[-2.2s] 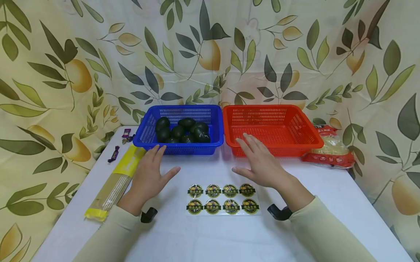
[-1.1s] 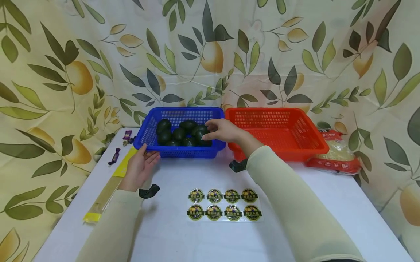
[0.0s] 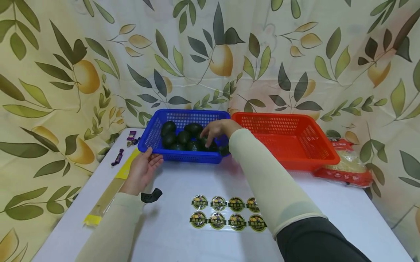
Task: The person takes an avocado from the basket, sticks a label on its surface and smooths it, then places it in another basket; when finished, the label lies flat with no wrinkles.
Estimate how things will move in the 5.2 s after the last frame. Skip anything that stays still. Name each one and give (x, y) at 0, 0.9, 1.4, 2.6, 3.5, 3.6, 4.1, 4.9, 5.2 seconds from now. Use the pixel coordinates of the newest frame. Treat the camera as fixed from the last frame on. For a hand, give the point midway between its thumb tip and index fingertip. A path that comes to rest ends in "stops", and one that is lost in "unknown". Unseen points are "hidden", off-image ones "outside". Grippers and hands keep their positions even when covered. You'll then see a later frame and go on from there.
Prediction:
dark green avocado: (211, 146) (212, 145) (210, 142) (230, 174) (222, 172) stops
left hand: (158, 148) (158, 148) (158, 148) (158, 150) (158, 149) (158, 149) (167, 154) (203, 201) (203, 201)
right hand: (210, 141) (215, 145) (214, 138) (237, 173) (230, 172) (230, 171) (229, 177) (208, 199) (207, 201)

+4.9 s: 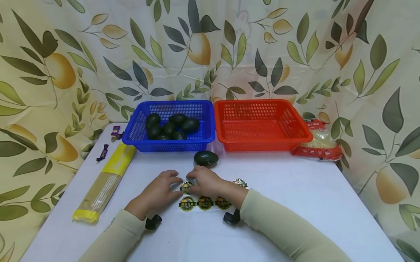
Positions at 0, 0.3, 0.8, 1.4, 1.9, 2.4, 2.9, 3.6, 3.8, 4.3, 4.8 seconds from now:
dark green avocado: (206, 159) (206, 159) (206, 159) (206, 159) (206, 159) (206, 159) (205, 161) (205, 161) (206, 161) (207, 162) (217, 165)
round black and gold label: (186, 187) (186, 188) (187, 188) (200, 179) (205, 159) (205, 156) (204, 158) (205, 159) (206, 159) (206, 161) (215, 165)
left hand: (190, 187) (190, 187) (191, 189) (202, 181) (207, 162) (208, 158) (207, 159) (211, 157) stops
right hand: (195, 185) (194, 186) (197, 184) (209, 176) (216, 161) (218, 158) (218, 157) (213, 157) (212, 158) (210, 161) (221, 164)

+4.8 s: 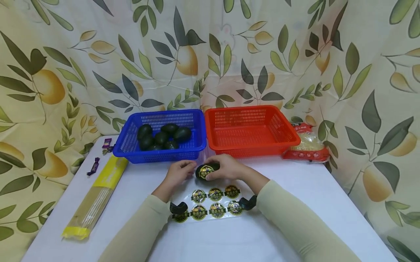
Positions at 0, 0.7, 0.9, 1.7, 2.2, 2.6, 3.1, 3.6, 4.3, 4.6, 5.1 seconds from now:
dark green avocado: (208, 172) (232, 128) (231, 122) (221, 127) stops
dark green avocado: (182, 135) (182, 135) (182, 135) (182, 135) (182, 135) (182, 135) (182, 135) (182, 135) (182, 126) (180, 122) (191, 139)
round black and gold label: (206, 172) (232, 127) (229, 121) (219, 127) stops
left hand: (203, 163) (226, 149) (226, 149) (225, 149) (221, 151) (176, 155) (135, 150) stops
right hand: (213, 171) (238, 127) (236, 121) (226, 126) (226, 123) (211, 114) (185, 118) (182, 125) (183, 126) (185, 122) (195, 139)

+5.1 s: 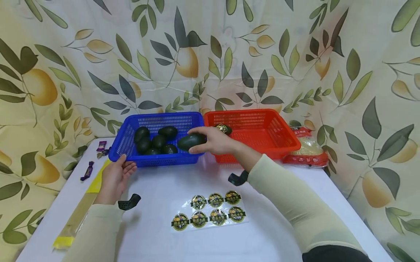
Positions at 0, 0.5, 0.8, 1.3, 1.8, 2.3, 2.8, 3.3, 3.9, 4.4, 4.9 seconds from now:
dark green avocado: (192, 143) (196, 170) (194, 169) (195, 169) (195, 169) (195, 169) (195, 169) (195, 169) (195, 169) (195, 169) (197, 175)
round black and gold label: (198, 202) (198, 202) (198, 202) (198, 202) (198, 202) (198, 201) (199, 198) (199, 185) (197, 165) (197, 166) (197, 171)
left hand: (132, 154) (133, 155) (133, 154) (134, 156) (190, 196) (197, 203) (197, 202) (201, 186) (200, 167) (200, 167) (200, 174)
right hand: (196, 143) (202, 171) (201, 169) (206, 168) (206, 195) (205, 201) (209, 195) (207, 179) (210, 167) (211, 167) (211, 170)

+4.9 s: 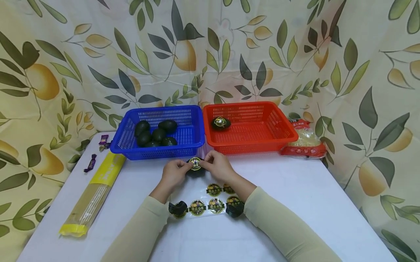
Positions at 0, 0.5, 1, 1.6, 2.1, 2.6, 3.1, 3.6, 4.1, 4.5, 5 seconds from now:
dark green avocado: (196, 167) (195, 167) (196, 167) (194, 168) (197, 167) (224, 167) (239, 124) (240, 117) (241, 122) stops
round black and gold label: (196, 163) (195, 163) (196, 163) (194, 165) (198, 165) (226, 165) (240, 121) (240, 114) (239, 120) hidden hidden
left hand: (199, 166) (198, 162) (202, 162) (198, 162) (199, 162) (218, 155) (225, 146) (224, 146) (223, 147) (222, 151) (165, 152)
right hand: (209, 163) (206, 161) (203, 162) (199, 165) (201, 167) (229, 165) (244, 123) (245, 115) (245, 122) (243, 116) (206, 114)

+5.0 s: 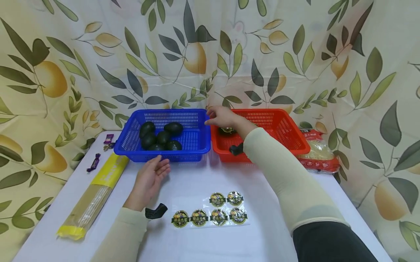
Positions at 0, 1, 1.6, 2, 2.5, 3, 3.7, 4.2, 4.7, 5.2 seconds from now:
dark green avocado: (173, 129) (172, 128) (174, 128) (175, 120) (194, 135) (201, 173) (198, 167) stops
left hand: (169, 156) (133, 152) (133, 152) (133, 152) (134, 152) (134, 153) (135, 152) (168, 166) (217, 202) (217, 202)
right hand: (214, 119) (179, 125) (179, 126) (182, 120) (202, 135) (209, 173) (209, 166) (222, 174) (225, 199) (227, 197)

